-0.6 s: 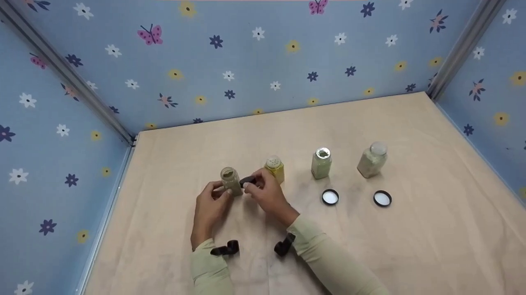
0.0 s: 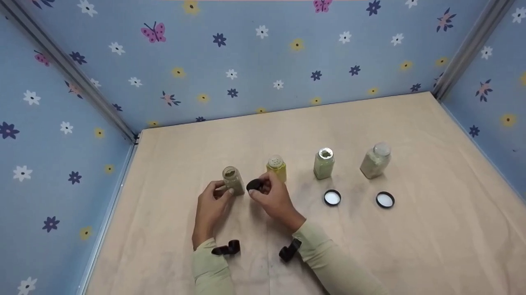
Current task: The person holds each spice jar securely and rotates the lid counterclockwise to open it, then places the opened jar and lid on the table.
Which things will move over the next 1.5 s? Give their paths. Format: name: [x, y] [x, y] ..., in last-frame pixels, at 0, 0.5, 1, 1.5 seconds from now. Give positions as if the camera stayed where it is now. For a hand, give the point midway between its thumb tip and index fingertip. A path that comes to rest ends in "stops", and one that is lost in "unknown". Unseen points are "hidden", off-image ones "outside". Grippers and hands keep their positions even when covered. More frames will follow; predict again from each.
black jar lid: [255, 186] [250, 192] [247, 197] [246, 201]
right hand: [248, 184] [242, 189] [238, 195] [237, 198]

